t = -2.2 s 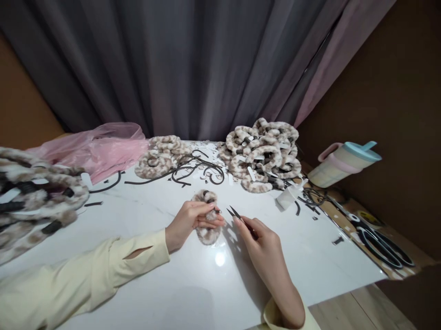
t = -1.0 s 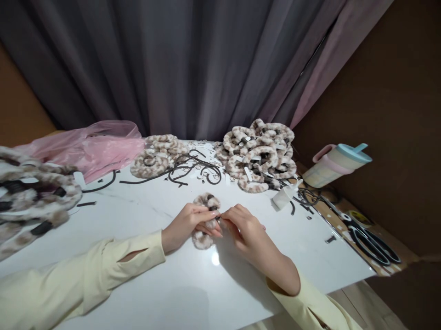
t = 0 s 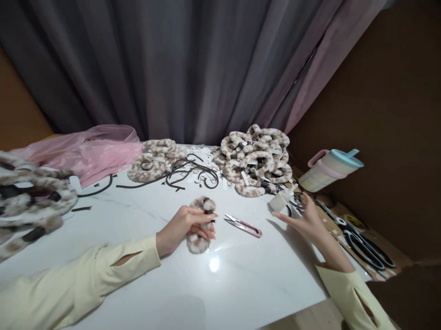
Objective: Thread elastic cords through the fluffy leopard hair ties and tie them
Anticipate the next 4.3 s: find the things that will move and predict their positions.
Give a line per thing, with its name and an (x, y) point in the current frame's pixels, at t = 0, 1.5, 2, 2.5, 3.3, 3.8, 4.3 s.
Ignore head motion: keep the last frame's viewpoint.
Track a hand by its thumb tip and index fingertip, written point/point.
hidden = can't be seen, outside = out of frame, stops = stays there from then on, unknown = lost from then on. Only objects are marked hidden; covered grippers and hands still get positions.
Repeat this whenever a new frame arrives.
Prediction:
small white glue bottle: (282, 200) (236, 203) stops
left hand: (217, 216)/(217, 226) (213, 206)/(212, 219) stops
right hand: (275, 212)/(297, 192) (245, 198)/(234, 198) (246, 200)/(233, 200) stops

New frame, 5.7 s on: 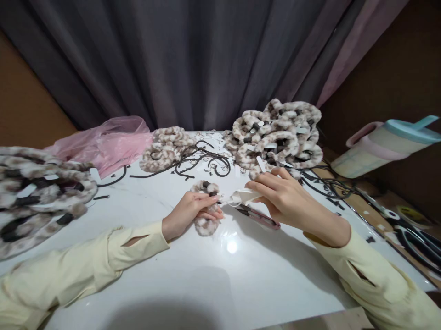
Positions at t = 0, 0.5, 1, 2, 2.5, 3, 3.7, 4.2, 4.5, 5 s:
pink thread snips: (258, 216) (258, 216) (258, 216) (258, 216) (258, 216) (258, 216) (258, 216) (258, 216) (255, 217) (251, 183)
small white glue bottle: (247, 196) (292, 167) (359, 190) (240, 204) (240, 203) (329, 175) (331, 191) stops
left hand: (221, 197)/(223, 210) (221, 197)/(221, 210) (221, 198)/(222, 211) (224, 200)/(223, 213) (223, 199)/(222, 213) (224, 199)/(222, 213) (222, 198)/(219, 206) (218, 194)/(219, 203) (217, 189)/(218, 202) (215, 190)/(216, 201)
right hand: (259, 191)/(247, 190) (300, 174)/(294, 161) (354, 199)/(355, 193) (255, 202)/(245, 198) (257, 201)/(246, 199) (332, 180)/(315, 184) (325, 191)/(335, 192) (355, 209)/(365, 202) (259, 220)/(256, 219) (248, 180)/(249, 188)

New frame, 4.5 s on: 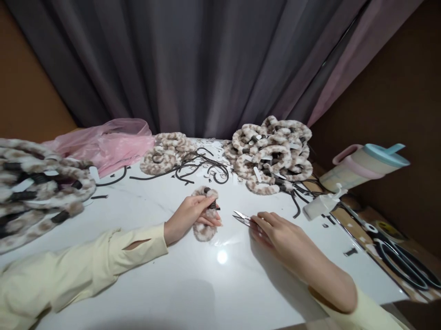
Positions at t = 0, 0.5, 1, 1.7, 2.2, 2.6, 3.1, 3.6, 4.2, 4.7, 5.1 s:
pink thread snips: (252, 224) (249, 191) (238, 209) (232, 211) (232, 210) (226, 208) (219, 205) (218, 204) (222, 205) stops
left hand: (218, 195)/(218, 208) (217, 195)/(216, 206) (209, 192)/(215, 200) (211, 192)/(216, 200) (212, 193)/(214, 202) (215, 191)/(217, 202) (211, 191)/(215, 199) stops
right hand: (255, 227)/(253, 226) (248, 188)/(248, 196) (228, 209)/(233, 216) (225, 209)/(228, 221) (224, 208)/(227, 219) (224, 212)/(221, 213) (227, 215)/(216, 203) (225, 210)/(218, 203) (217, 209)/(219, 215) stops

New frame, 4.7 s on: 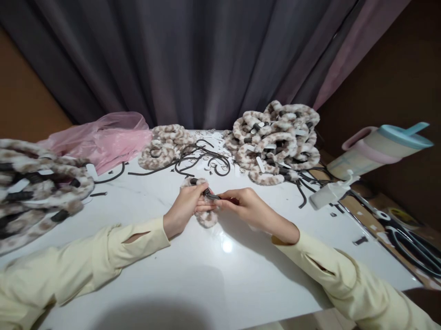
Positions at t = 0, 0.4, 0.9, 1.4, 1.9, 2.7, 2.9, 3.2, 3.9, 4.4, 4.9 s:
left hand: (211, 184)/(213, 192) (212, 184)/(214, 194) (211, 184)/(214, 192) (205, 181)/(208, 189) (211, 180)/(213, 188) (209, 182)/(213, 189) (209, 184)/(212, 188) (209, 184)/(209, 189) (208, 181)/(214, 188) (209, 183)/(212, 187) (206, 178)/(205, 187)
right hand: (218, 200)/(217, 209) (217, 201)/(218, 210) (220, 200)/(220, 210) (212, 199)/(213, 209) (214, 199)/(219, 208) (217, 201)/(216, 202) (218, 202)/(213, 196) (220, 207)/(211, 196) (218, 198)/(224, 207) (218, 197)/(224, 204) (216, 197)/(222, 203)

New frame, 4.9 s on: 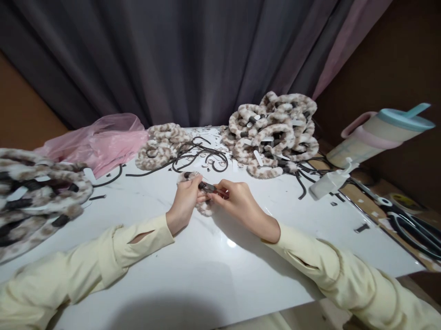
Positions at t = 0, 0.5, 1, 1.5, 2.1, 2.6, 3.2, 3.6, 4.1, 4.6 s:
pink thread snips: (217, 191) (216, 191) (223, 188) (227, 186) (223, 189) (223, 189) (220, 190) (221, 186) (218, 188) (214, 190)
left hand: (203, 175)/(202, 184) (204, 178)/(202, 186) (207, 178)/(210, 185) (205, 179)/(209, 182) (207, 179)/(212, 185) (206, 178)/(212, 186) (207, 179)/(211, 185) (207, 179)/(211, 184) (211, 178)/(215, 186) (212, 179)/(210, 186)
right hand: (213, 194)/(220, 199) (214, 193)/(218, 200) (220, 192)/(228, 201) (222, 189)/(228, 198) (217, 190)/(220, 200) (216, 191)/(220, 198) (220, 193)/(218, 194) (228, 193)/(217, 181) (227, 196)/(217, 186) (221, 202)/(216, 198)

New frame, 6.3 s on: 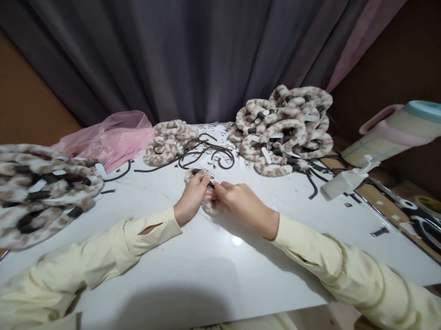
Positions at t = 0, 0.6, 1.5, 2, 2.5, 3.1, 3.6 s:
pink thread snips: (218, 189) (230, 186) (231, 188) (230, 188) (234, 184) (230, 186) (229, 188)
right hand: (217, 196)/(218, 198) (227, 190)/(229, 197) (227, 190)/(231, 199) (227, 190)/(228, 199) (230, 187)/(235, 197) (226, 189)/(233, 201) (224, 190)/(230, 202)

